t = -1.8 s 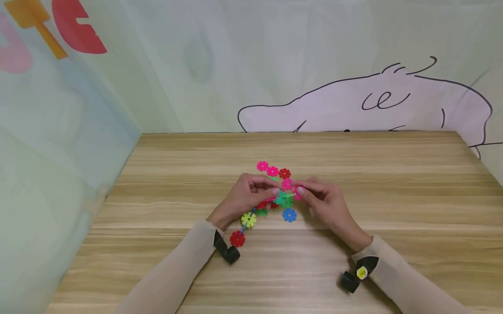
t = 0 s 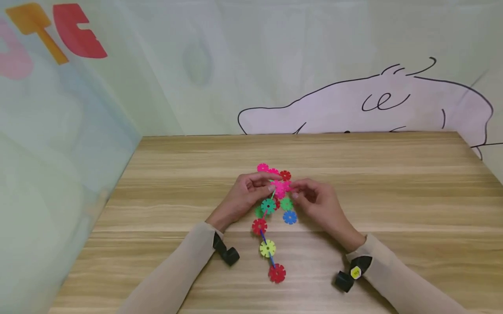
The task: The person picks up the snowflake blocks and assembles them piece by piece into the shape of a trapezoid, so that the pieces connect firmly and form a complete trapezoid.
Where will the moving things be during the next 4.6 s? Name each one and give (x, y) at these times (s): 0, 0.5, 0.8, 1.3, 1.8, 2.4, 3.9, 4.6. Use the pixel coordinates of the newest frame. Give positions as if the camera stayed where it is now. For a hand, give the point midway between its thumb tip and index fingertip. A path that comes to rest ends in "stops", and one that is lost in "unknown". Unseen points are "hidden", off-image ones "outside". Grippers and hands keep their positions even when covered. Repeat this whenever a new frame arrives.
multicolored snowflake block chain: (259, 226) (259, 225) (260, 225) (261, 226) (261, 226) (254, 226) (241, 215) (243, 214)
pink snowflake block: (280, 188) (278, 188) (278, 187) (278, 187) (278, 188) (279, 192) (266, 182) (268, 182)
green snowflake block: (286, 204) (287, 204) (288, 198) (289, 193) (289, 193) (289, 192) (274, 180) (278, 180)
left hand: (268, 183) (268, 182) (268, 182) (268, 183) (269, 183) (271, 187) (258, 175) (260, 176)
right hand: (280, 192) (275, 198) (279, 193) (281, 192) (281, 191) (281, 192) (278, 185) (280, 176)

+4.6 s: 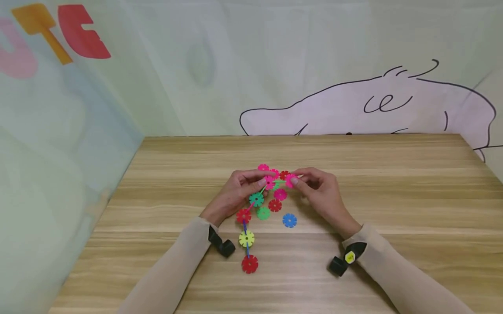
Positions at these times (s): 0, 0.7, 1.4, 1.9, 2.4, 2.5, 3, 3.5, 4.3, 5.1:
blue snowflake block: (289, 221) (289, 221) (289, 221) (289, 220) (296, 220) (297, 218) (300, 201) (303, 185) (300, 182) (296, 181)
right hand: (282, 178) (280, 181) (285, 181) (283, 213) (283, 214) (285, 211) (291, 196) (295, 183) (293, 182) (291, 182)

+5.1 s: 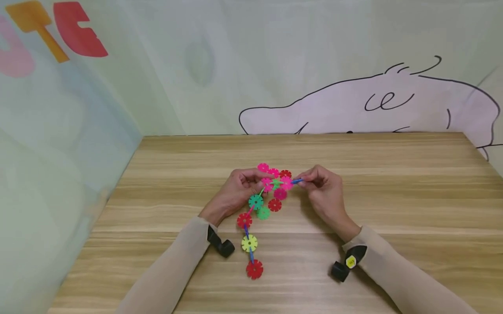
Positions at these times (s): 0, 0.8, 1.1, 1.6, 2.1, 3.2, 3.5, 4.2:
multicolored snowflake block chain: (244, 221) (244, 222) (243, 222) (243, 223) (238, 219) (216, 212) (216, 212) (220, 213)
pink snowflake block: (267, 185) (268, 186) (267, 186) (267, 187) (262, 183) (236, 178) (235, 179) (240, 181)
green snowflake block: (277, 183) (277, 183) (276, 184) (277, 183) (271, 181) (245, 176) (245, 177) (250, 179)
pink snowflake block: (286, 183) (286, 183) (286, 183) (286, 182) (281, 179) (254, 175) (254, 175) (260, 178)
blue snowflake block: (296, 181) (297, 179) (296, 180) (295, 179) (289, 176) (264, 175) (263, 175) (269, 179)
left hand: (259, 181) (260, 183) (259, 183) (259, 184) (254, 179) (228, 175) (228, 175) (234, 177)
right hand: (291, 181) (292, 179) (292, 181) (291, 180) (285, 173) (275, 173) (275, 171) (270, 174)

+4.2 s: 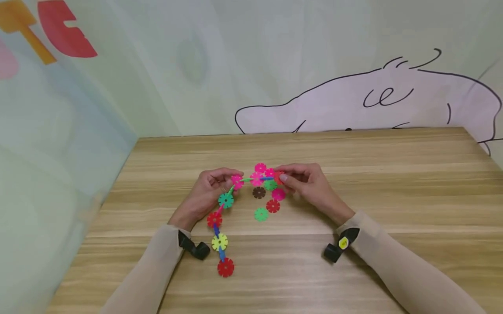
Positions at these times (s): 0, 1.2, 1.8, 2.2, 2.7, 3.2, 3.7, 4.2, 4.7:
multicolored snowflake block chain: (217, 215) (226, 222) (226, 224) (227, 223) (216, 209) (217, 209) (216, 210) stops
pink snowflake block: (237, 181) (245, 187) (245, 189) (246, 187) (231, 173) (232, 174) (231, 176) (233, 178) (234, 180)
green snowflake block: (247, 180) (254, 184) (255, 187) (256, 184) (240, 170) (241, 172) (242, 173) (243, 176) (245, 179)
pink snowflake block: (257, 179) (263, 182) (265, 184) (265, 183) (249, 168) (251, 169) (251, 170) (253, 175) (254, 178)
blue snowflake block: (266, 179) (272, 180) (274, 183) (274, 180) (258, 167) (260, 168) (261, 169) (263, 174) (264, 178)
red snowflake block: (278, 176) (282, 177) (282, 183) (283, 179) (268, 166) (270, 166) (271, 168) (273, 174) (275, 178)
magenta snowflake block: (278, 194) (278, 194) (278, 194) (278, 194) (278, 194) (281, 194) (286, 179) stops
left hand: (231, 178) (238, 184) (238, 188) (239, 185) (223, 171) (224, 172) (225, 172) (226, 175) (227, 176)

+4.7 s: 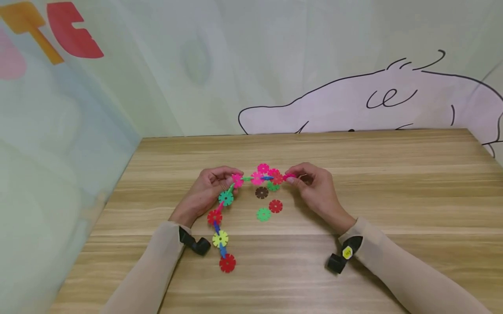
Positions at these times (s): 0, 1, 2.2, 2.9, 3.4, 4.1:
blue snowflake block: (267, 178) (269, 180) (260, 168) stops
red snowflake block: (277, 178) (280, 180) (269, 167) stops
magenta snowflake block: (289, 176) (289, 177) (280, 166) stops
red snowflake block: (276, 206) (276, 206) (283, 201) (286, 188) (287, 181) (288, 177)
right hand: (277, 177) (277, 179) (269, 199) (273, 188) (276, 184) (277, 178)

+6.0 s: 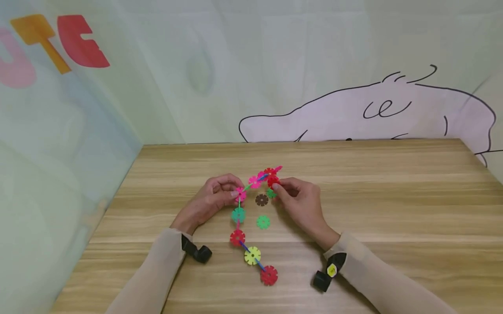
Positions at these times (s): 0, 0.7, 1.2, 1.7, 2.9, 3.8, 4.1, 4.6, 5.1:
multicolored snowflake block chain: (237, 230) (256, 243) (256, 244) (251, 241) (241, 249) (239, 240) (240, 240) (255, 242) (253, 241)
pink snowflake block: (240, 194) (249, 207) (250, 208) (246, 205) (235, 213) (233, 208) (234, 208) (245, 210) (242, 210)
green snowflake block: (247, 188) (254, 198) (253, 199) (251, 196) (242, 204) (237, 199) (238, 198) (248, 200) (245, 200)
pink snowflake block: (255, 181) (260, 188) (260, 191) (255, 187) (249, 198) (242, 190) (243, 189) stops
blue snowflake block: (263, 177) (264, 180) (261, 181) (259, 177) (256, 188) (246, 181) stops
red snowflake block: (270, 174) (267, 174) (264, 174) (262, 170) (263, 185) (251, 172) stops
magenta snowflake block: (277, 169) (271, 166) (266, 165) (265, 162) (269, 179) (260, 190) (259, 191) (262, 187) (260, 186)
red snowflake block: (273, 181) (273, 181) (270, 180) (266, 177) (269, 186) (253, 180) (253, 180) hidden hidden
left hand: (233, 192) (240, 200) (249, 175) (250, 172) (251, 182) (241, 167) stops
right hand: (263, 185) (264, 184) (260, 184) (257, 181) (262, 170) (251, 190) (251, 188) (255, 186) (253, 185)

